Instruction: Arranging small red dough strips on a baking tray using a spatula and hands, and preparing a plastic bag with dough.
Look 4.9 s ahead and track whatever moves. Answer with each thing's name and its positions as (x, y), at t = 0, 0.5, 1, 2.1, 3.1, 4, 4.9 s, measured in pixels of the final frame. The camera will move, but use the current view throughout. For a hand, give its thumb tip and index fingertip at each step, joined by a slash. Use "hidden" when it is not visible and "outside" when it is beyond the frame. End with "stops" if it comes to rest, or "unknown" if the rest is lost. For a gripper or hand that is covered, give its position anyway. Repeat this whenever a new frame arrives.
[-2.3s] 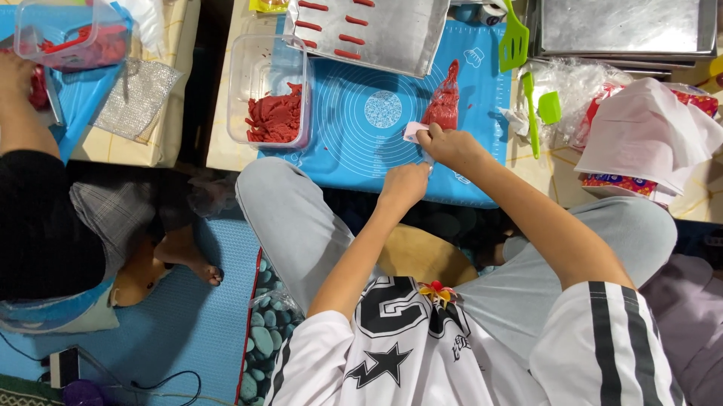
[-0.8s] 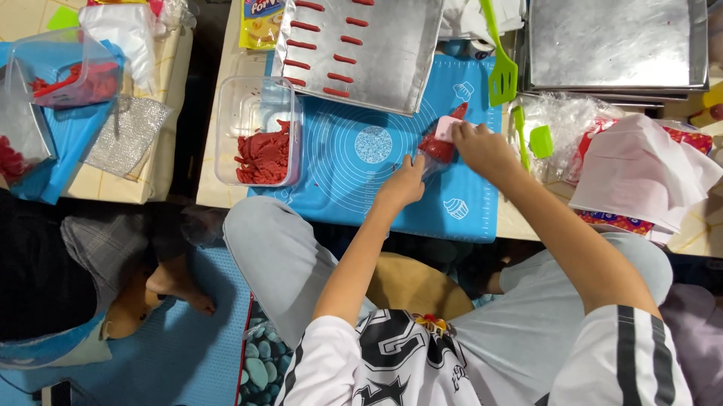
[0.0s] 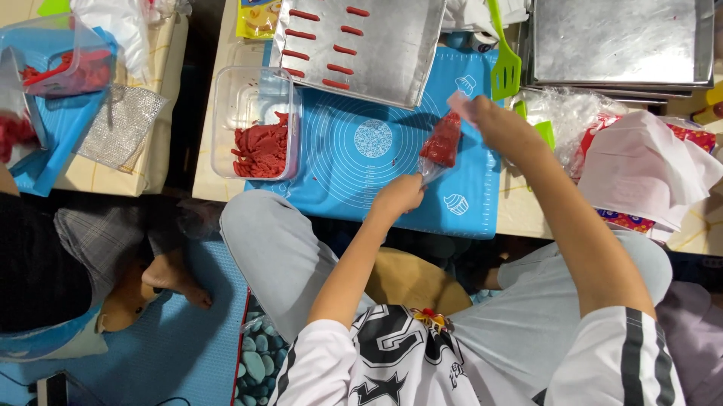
clear piping bag of red dough: (442, 143) (443, 149) (441, 158) (431, 178) (433, 172) (429, 159) (429, 159)
pink plastic dough scraper: (461, 106) (455, 111) (451, 135) (427, 168) (434, 158) (426, 161) (427, 151)
left hand: (421, 191)/(416, 188) (418, 193)/(417, 187) (421, 202)/(420, 193) (433, 249)/(453, 216) (443, 238)/(454, 207) (411, 232)/(417, 211) (420, 240)/(435, 217)
right hand: (480, 115)/(480, 117) (484, 122)/(478, 119) (477, 146)/(473, 139) (454, 173)/(439, 164) (467, 162)/(454, 158) (445, 163)/(442, 164) (449, 157)/(446, 156)

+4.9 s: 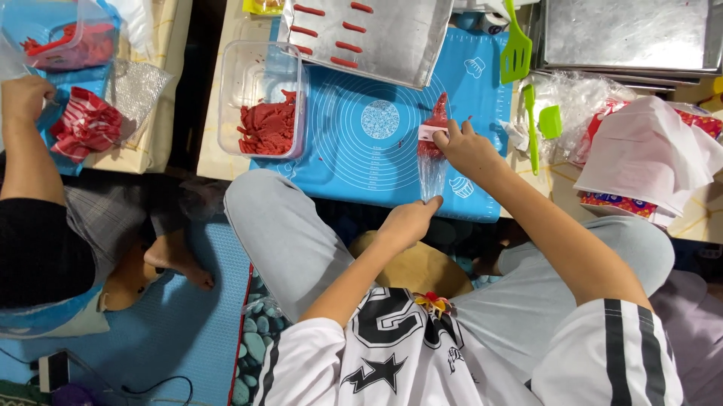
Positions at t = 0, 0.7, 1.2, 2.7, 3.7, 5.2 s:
clear piping bag of red dough: (433, 140) (439, 128) (436, 135) (439, 141) (432, 134) (491, 145)
pink plastic dough scraper: (430, 133) (433, 141) (438, 122) (426, 181) (415, 167) (503, 121)
left hand: (422, 221)/(437, 199) (423, 203)/(428, 177) (423, 199)/(428, 174) (423, 202)/(412, 216) (420, 202)/(425, 194) (445, 221)/(447, 228)
right hand: (452, 139)/(449, 138) (456, 150)/(446, 149) (458, 141)/(449, 134) (436, 178)/(426, 175) (432, 165)/(417, 157) (500, 139)/(475, 134)

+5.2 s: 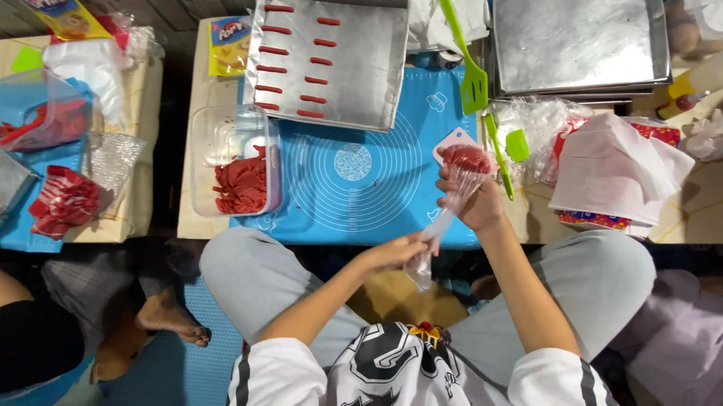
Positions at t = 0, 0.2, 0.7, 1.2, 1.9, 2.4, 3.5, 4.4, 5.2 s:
clear piping bag of red dough: (464, 169) (450, 174) (397, 203) (385, 204) (386, 205) (383, 204) (373, 208) (373, 201) (408, 197)
left hand: (429, 248)/(433, 255) (414, 245)/(423, 231) (396, 193)/(402, 198) (406, 210)/(395, 215) (390, 191)/(390, 209) (400, 200)/(400, 207) (373, 186)/(384, 174) (371, 193)/(388, 164) (411, 217)/(403, 179)
right hand: (472, 163)/(448, 160) (445, 176)/(441, 172) (403, 224)/(422, 194) (407, 222)/(414, 209) (401, 228)/(413, 213) (395, 230)/(404, 221) (390, 221)/(400, 239) (400, 211)/(391, 230) (401, 222)/(403, 195)

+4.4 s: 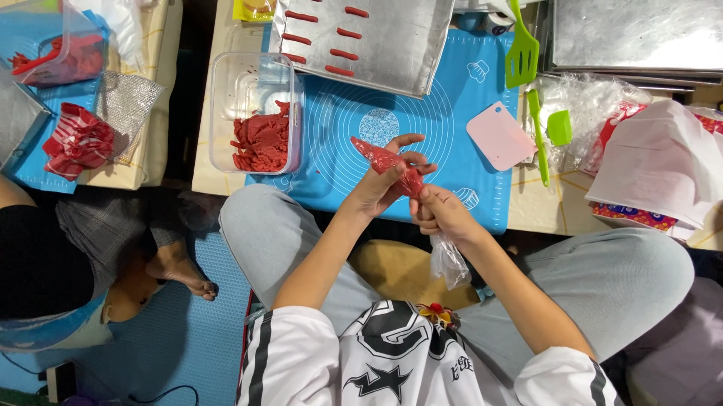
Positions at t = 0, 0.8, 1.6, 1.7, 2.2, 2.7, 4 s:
clear piping bag of red dough: (398, 174) (433, 172) (458, 127) (457, 125) (466, 128) (455, 134) (453, 133)
pink plastic dough scraper: (499, 135) (499, 135) (491, 137) (490, 136) (434, 159) (430, 162) (453, 131)
left hand: (400, 165)/(418, 135) (435, 194)/(429, 153) (419, 177)/(425, 173) (418, 176)/(425, 173) (439, 186)/(434, 192) (447, 198)/(445, 207) (431, 205)/(441, 206)
right hand: (424, 187)/(412, 206) (423, 198)/(427, 170) (486, 152)/(508, 99) (488, 152)/(507, 99) (449, 179)/(448, 157) (450, 182)/(438, 160) (488, 148)/(470, 127)

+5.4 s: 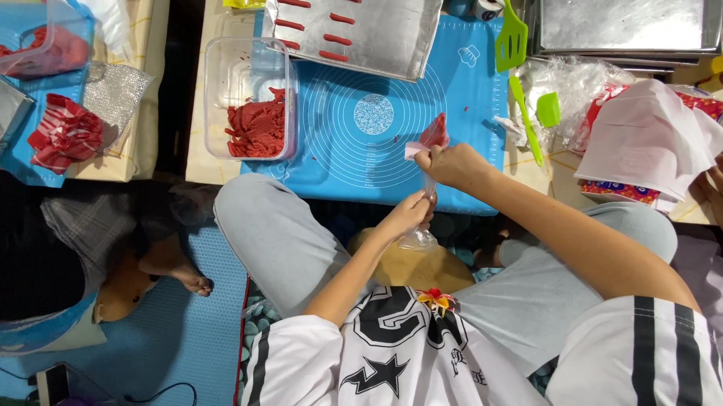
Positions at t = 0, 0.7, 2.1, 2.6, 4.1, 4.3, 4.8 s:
clear piping bag of red dough: (434, 138) (437, 129) (448, 165) (442, 177) (457, 174) (456, 173) (452, 184)
pink plastic dough scraper: (417, 151) (482, 146) (489, 135) stops
metal baking tray with red dough strips: (356, 17) (356, 17) (356, 17) (356, 17) (344, 4) (361, 2) (406, 34)
left hand: (428, 202)/(428, 208) (412, 198)/(421, 196) (406, 138)/(415, 129) (452, 162)/(464, 164) (327, 61)/(319, 72) (342, 59)/(332, 64) (370, 100)/(363, 89)
right hand: (444, 155)/(431, 153) (491, 147)/(495, 132) (466, 157)/(430, 177) (448, 173)/(435, 182) (477, 159)/(438, 168) (475, 158)/(438, 168) (465, 170)/(434, 178)

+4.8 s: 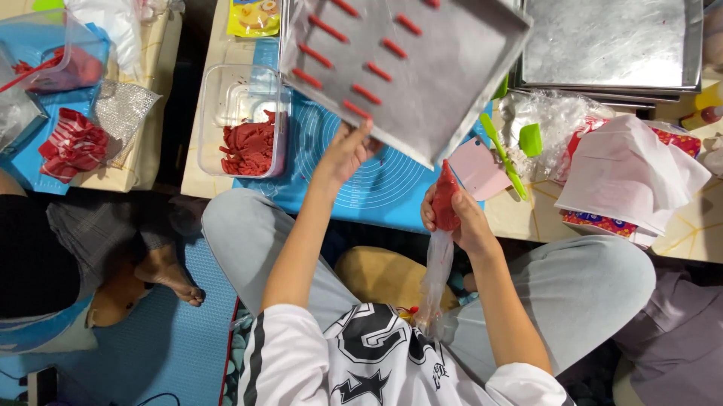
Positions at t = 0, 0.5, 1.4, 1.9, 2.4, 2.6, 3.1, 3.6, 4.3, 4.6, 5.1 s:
clear piping bag of red dough: (445, 203) (442, 187) (430, 162) (425, 161) (427, 162) (427, 161) (428, 161) (429, 162) (433, 164) (436, 165) (440, 167)
metal baking tray with red dough strips: (404, 62) (380, 102) (399, 89) stops
left hand: (369, 121)/(364, 110) (355, 153)/(350, 149) (369, 146)/(388, 158) stops
right hand: (458, 190)/(428, 196) (430, 184)/(430, 181) (424, 167)/(447, 162) (424, 165)/(444, 161) (429, 165)/(445, 160) (431, 166)/(445, 159) (435, 166)/(445, 162) (437, 165)/(445, 166) (442, 167)/(448, 170) (444, 167)/(451, 169) (451, 169)/(454, 169)

